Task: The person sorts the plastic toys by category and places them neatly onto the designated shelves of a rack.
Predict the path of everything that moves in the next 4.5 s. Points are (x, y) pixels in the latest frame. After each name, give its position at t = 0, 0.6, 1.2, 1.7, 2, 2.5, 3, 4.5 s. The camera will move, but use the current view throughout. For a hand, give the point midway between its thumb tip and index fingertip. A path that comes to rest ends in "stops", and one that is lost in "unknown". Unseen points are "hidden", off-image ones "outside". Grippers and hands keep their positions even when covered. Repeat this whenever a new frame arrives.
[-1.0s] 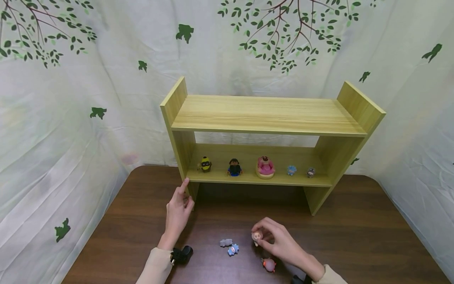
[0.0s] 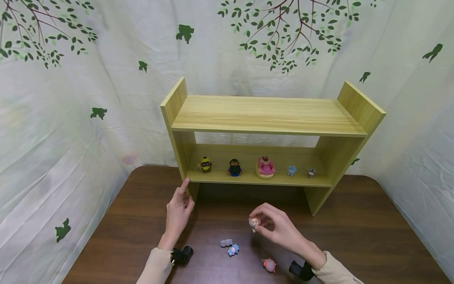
pink sheep figurine: (254, 223) (255, 211) (253, 202) (250, 194) (246, 189) (240, 181) (233, 171) (216, 134)
right hand: (246, 222) (247, 211) (245, 203) (242, 195) (238, 191) (231, 182) (225, 173) (207, 135)

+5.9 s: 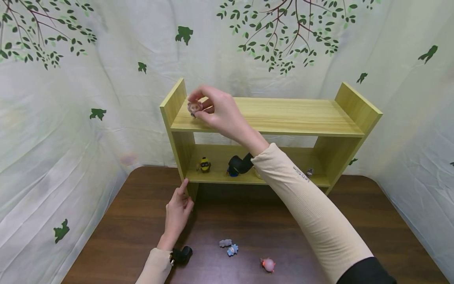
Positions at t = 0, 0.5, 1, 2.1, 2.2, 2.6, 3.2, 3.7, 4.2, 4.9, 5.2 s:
right hand: (186, 108) (188, 110) (190, 110) (217, 113) (219, 115) (222, 127) (232, 142) (236, 161) (238, 173) (240, 194) (241, 201)

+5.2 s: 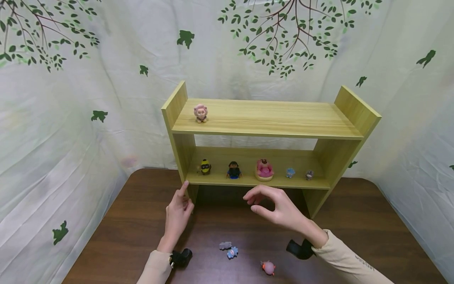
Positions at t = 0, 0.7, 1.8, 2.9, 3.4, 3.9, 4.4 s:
pink duck toy: (268, 267) (268, 267) (268, 267) (268, 269) (263, 253) (260, 247) (258, 231)
right hand: (242, 204) (243, 222) (250, 248) (255, 267) (249, 253) (248, 246) (247, 231)

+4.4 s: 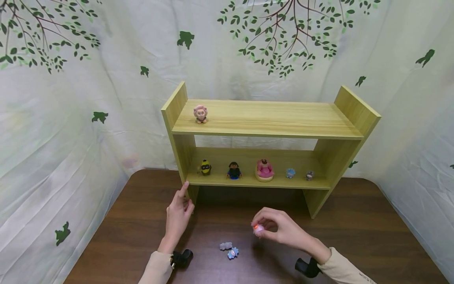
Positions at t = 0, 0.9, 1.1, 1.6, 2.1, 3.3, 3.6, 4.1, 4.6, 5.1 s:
pink duck toy: (258, 230) (254, 213) (253, 208) (250, 190) (248, 180) (243, 161) (242, 151) (239, 140) (236, 125) (232, 118)
right hand: (248, 231) (244, 213) (243, 208) (241, 192) (240, 183) (235, 164) (233, 154) (230, 140) (226, 126) (222, 117)

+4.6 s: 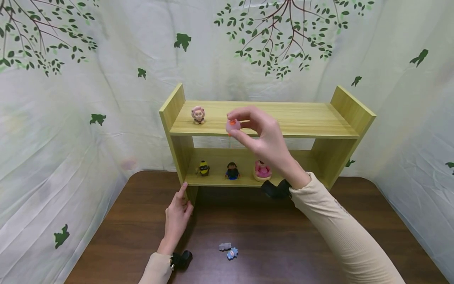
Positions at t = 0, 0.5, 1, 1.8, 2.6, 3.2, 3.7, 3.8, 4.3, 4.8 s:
pink duck toy: (233, 126) (230, 119) stops
right hand: (223, 127) (219, 118) (218, 114) (219, 115) (219, 115) (227, 112) (235, 123) (237, 126) (236, 143) (232, 164)

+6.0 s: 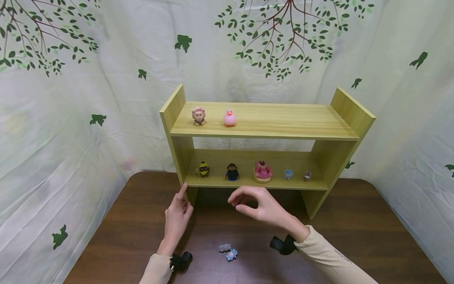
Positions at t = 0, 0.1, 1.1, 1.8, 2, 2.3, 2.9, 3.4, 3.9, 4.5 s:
blue and white figurine: (232, 255) (232, 255) (232, 255) (232, 255) (232, 255) (232, 254) (231, 257) (234, 253) (237, 240) (242, 222)
right hand: (226, 205) (224, 210) (222, 231) (225, 246) (226, 249) (224, 252) (223, 256) (226, 254) (228, 240) (233, 223)

